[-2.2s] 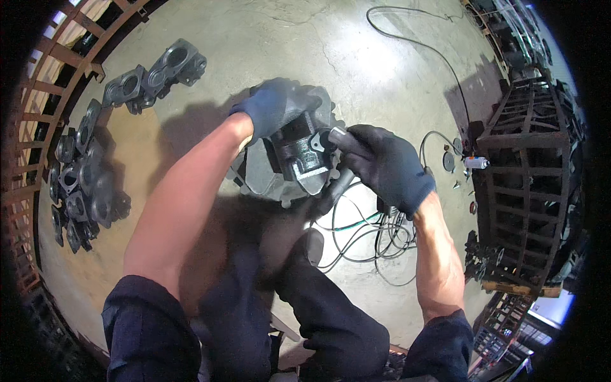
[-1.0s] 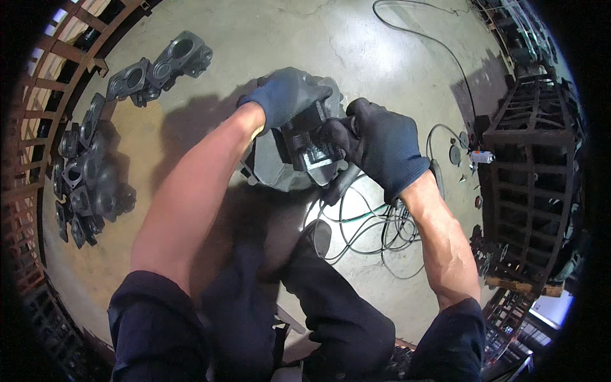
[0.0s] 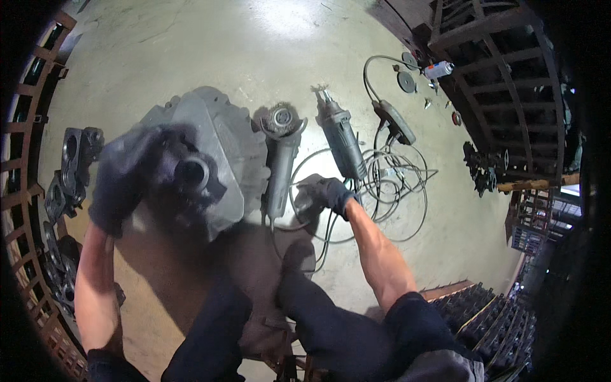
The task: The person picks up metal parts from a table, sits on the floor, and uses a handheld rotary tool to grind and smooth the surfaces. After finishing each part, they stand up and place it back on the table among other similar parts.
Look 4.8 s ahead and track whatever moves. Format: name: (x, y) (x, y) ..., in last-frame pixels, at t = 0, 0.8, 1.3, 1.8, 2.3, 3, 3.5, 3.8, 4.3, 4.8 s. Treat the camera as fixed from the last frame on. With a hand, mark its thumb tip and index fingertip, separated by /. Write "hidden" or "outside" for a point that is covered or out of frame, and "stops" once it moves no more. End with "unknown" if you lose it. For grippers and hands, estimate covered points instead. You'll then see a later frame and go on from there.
black cast metal flanged housing: (186, 181) (169, 184) stops
short metal cylinder plug: (307, 187) (292, 228) stops
straight handheld rotary grinder: (342, 138) (371, 219) (276, 354) (191, 318) (186, 299) (186, 277) (188, 278) (190, 275) (194, 275) (195, 269)
left hand: (157, 163)/(166, 137) (280, 269)/(250, 227) outside outside/(223, 378) (172, 355)/(203, 352) (183, 317)/(196, 331) (193, 341)/(203, 331) (199, 351)/(203, 339) (198, 339)/(203, 350) (199, 328)/(208, 341)
right hand: (309, 185)/(311, 191) (370, 209)/(360, 213) (311, 342)/(248, 332) (207, 249)/(166, 260) (201, 218)/(169, 240) (212, 207)/(178, 225) (212, 209)/(180, 233) (215, 209)/(180, 230) (211, 208)/(190, 229) (205, 204)/(188, 224)

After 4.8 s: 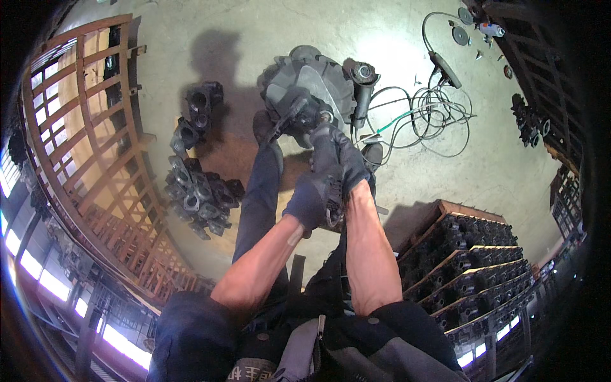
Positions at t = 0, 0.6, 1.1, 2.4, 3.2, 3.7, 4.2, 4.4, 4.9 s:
short metal cylinder plug: (369, 138) (369, 138) (369, 138) (369, 138) (378, 133) (331, 113) (324, 120) (324, 124) hidden
straight handheld rotary grinder: (326, 160) (325, 161) (333, 175) (392, 92) stops
left hand: (337, 181)/(336, 187) (334, 184)/(334, 186) (344, 197)/(344, 196) (290, 105)/(295, 93) (303, 95)/(298, 89) (306, 96)/(298, 87) (302, 94)/(298, 87) (301, 91)/(296, 86) (297, 91)/(293, 88)
right hand: (330, 131)/(318, 139) (331, 134)/(319, 141) (348, 150)/(329, 154) (378, 135)/(381, 129) (372, 136)/(376, 122) (331, 117)/(334, 95) (329, 123)/(323, 108) (328, 127)/(323, 111) (303, 114)/(313, 119)

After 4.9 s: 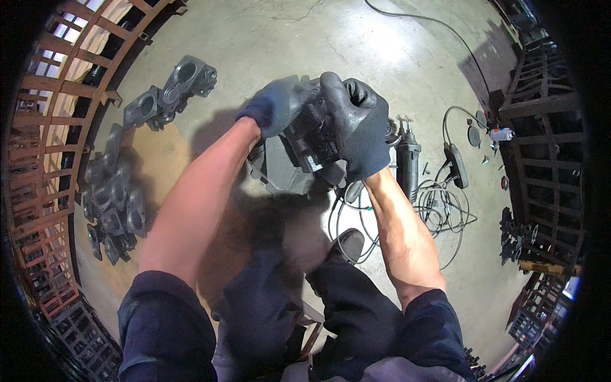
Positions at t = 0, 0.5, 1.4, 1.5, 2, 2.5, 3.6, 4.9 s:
left hand: (312, 93)/(304, 98) (316, 93)/(312, 93) (315, 96)/(306, 94) (315, 96)/(306, 94) (313, 94)/(308, 91) (313, 100)/(308, 96) (312, 98)/(307, 100) (315, 121)/(321, 114)
right hand: (327, 84)/(332, 108) (330, 88)/(337, 114) (324, 97)/(335, 122) (325, 97)/(336, 122) (325, 97)/(336, 121) (316, 113)/(327, 128) (324, 100)/(342, 122) (371, 209)/(372, 215)

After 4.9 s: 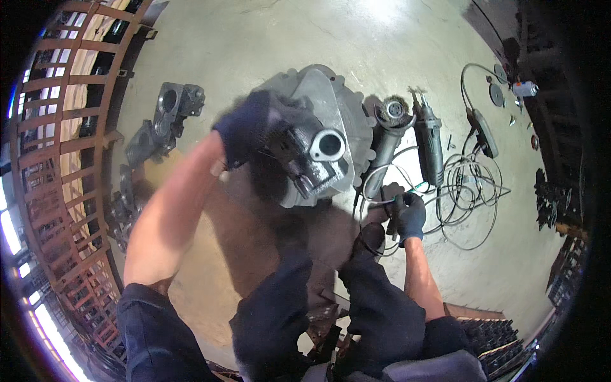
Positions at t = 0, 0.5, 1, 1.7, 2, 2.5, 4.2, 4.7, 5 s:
black cast metal flanged housing: (307, 151) (317, 275) hidden hidden hidden hidden hidden hidden outside
left hand: (309, 129)/(316, 117) outside/(349, 360) unknown
right hand: (399, 196)/(401, 202) (368, 288)/(363, 256) unknown

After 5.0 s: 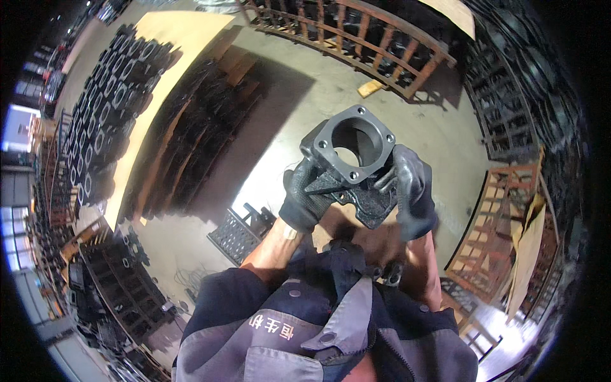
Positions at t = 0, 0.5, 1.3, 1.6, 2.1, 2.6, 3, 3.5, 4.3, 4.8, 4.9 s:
black cast metal flanged housing: (353, 164) (279, 70) (263, 10) outside outside outside outside outside (154, 17) (147, 27) (146, 28)
left hand: (331, 168)/(332, 150) (239, 68)/(249, 64) (227, 10)/(249, 14) (233, 7)/(249, 4) outside outside outside outside (164, 20)/(167, 26) (159, 28)/(163, 27) (158, 28)/(162, 27)
right hand: (396, 175)/(392, 164) (303, 80)/(299, 74) (287, 0)/(282, 13) outside outside outside outside outside (156, 10)/(160, 10) (145, 20)/(148, 20) (144, 21)/(148, 21)

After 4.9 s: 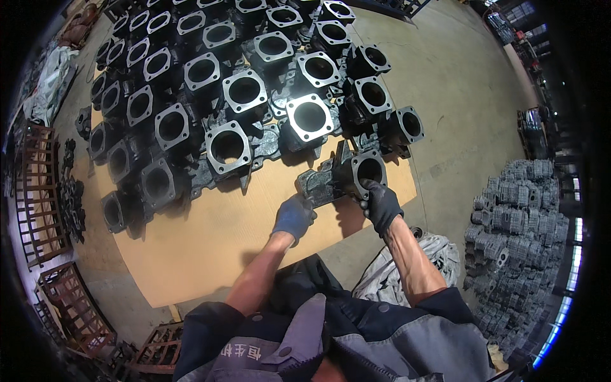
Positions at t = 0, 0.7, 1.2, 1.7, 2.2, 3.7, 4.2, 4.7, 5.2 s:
black cast metal flanged housing: (344, 177) (341, 162) (339, 165) (331, 160) (329, 161) (345, 168) (350, 161) (339, 155) (339, 155)
left hand: (309, 200)/(311, 205) (312, 196)/(296, 196) (312, 195)/(292, 177) (302, 194)/(288, 171) (297, 195)/(288, 176) (313, 199)/(295, 173) (320, 191)/(302, 169) (301, 202)/(282, 180) (316, 195)/(297, 171)
right hand: (364, 181)/(360, 187) (359, 162)/(355, 172) (375, 180)/(361, 185) (343, 183)/(340, 179) (338, 186)/(340, 180) (351, 195)/(355, 188) (363, 183)/(360, 175) (356, 185)/(349, 191) (393, 212)/(390, 209)

